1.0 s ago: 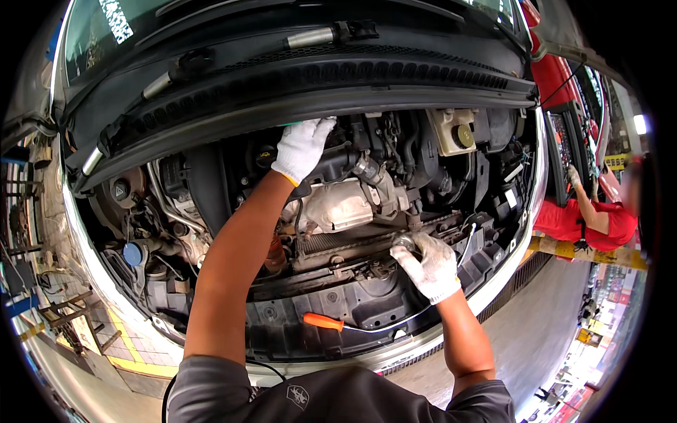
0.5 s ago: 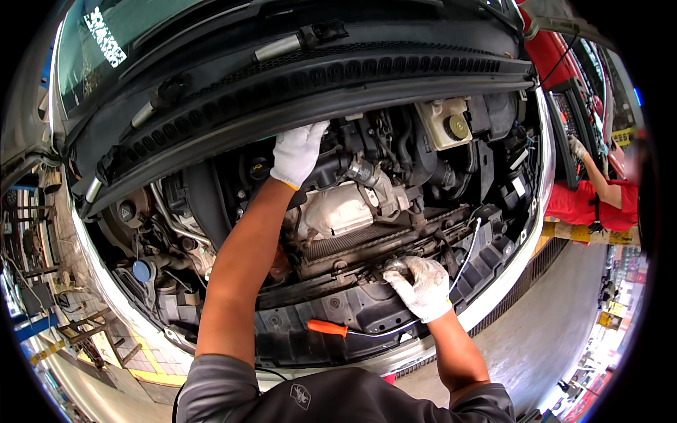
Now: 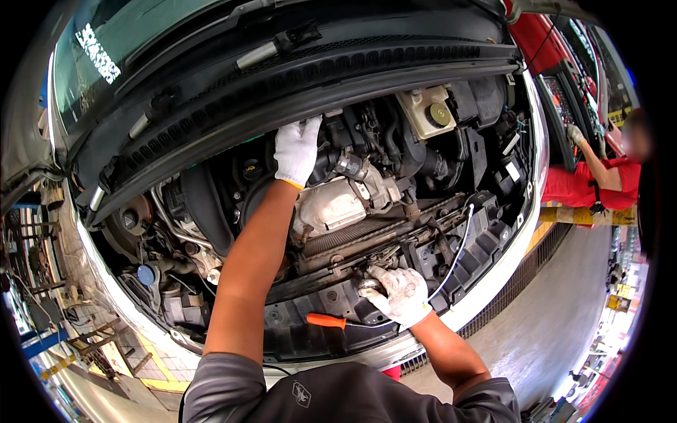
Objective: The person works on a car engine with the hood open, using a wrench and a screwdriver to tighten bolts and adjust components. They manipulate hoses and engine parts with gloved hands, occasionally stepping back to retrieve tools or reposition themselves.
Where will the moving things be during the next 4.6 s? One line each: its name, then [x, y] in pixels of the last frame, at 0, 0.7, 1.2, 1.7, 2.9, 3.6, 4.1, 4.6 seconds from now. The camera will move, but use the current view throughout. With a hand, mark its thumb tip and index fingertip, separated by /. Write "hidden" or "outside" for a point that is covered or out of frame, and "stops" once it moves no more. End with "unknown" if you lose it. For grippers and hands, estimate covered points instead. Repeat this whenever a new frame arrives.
black and silver ignition coil: [267, 50] [267, 50] [267, 50] [267, 50] [278, 47] [393, 155] [334, 130] [320, 130]
long metal ratchet wrench: hidden hidden [331, 274] [274, 339] [235, 337] stops
chrome socket with extension bar: [370, 286] [365, 285] [360, 296] [362, 303] [365, 296] stops
left hand: [313, 119]/[316, 111] [304, 128]/[302, 124] [307, 247]/[319, 235] [277, 329]/[277, 314] [280, 262]/[273, 246] [305, 143]/[294, 135] [304, 148]/[289, 141] [304, 146]/[288, 140]
right hand: [363, 293]/[371, 272] [359, 293]/[365, 271] [361, 301]/[364, 284] [366, 288]/[368, 271] [300, 51]/[303, 21] [416, 182]/[423, 127] [342, 143]/[332, 117] [312, 138]/[309, 116]

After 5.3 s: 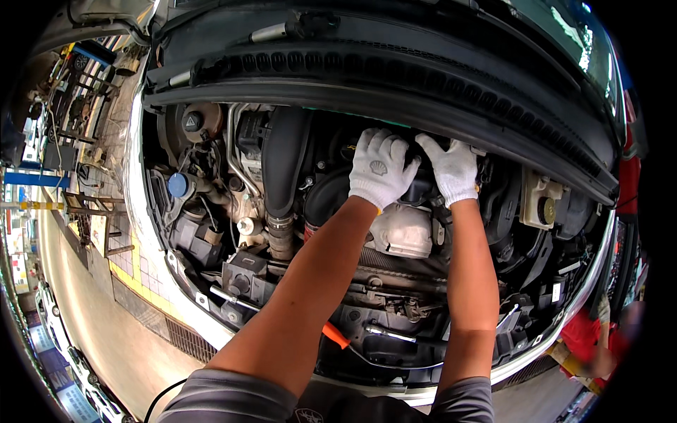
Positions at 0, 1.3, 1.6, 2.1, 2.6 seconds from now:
left hand: [415, 158]/[400, 144] [425, 165]/[414, 150] [424, 165]/[412, 152] [422, 171]/[410, 148] [406, 183]/[409, 160]
right hand: [420, 137]/[436, 129] [420, 140]/[435, 116] [419, 137]/[434, 115] [418, 142]/[430, 128] [421, 170]/[425, 157]

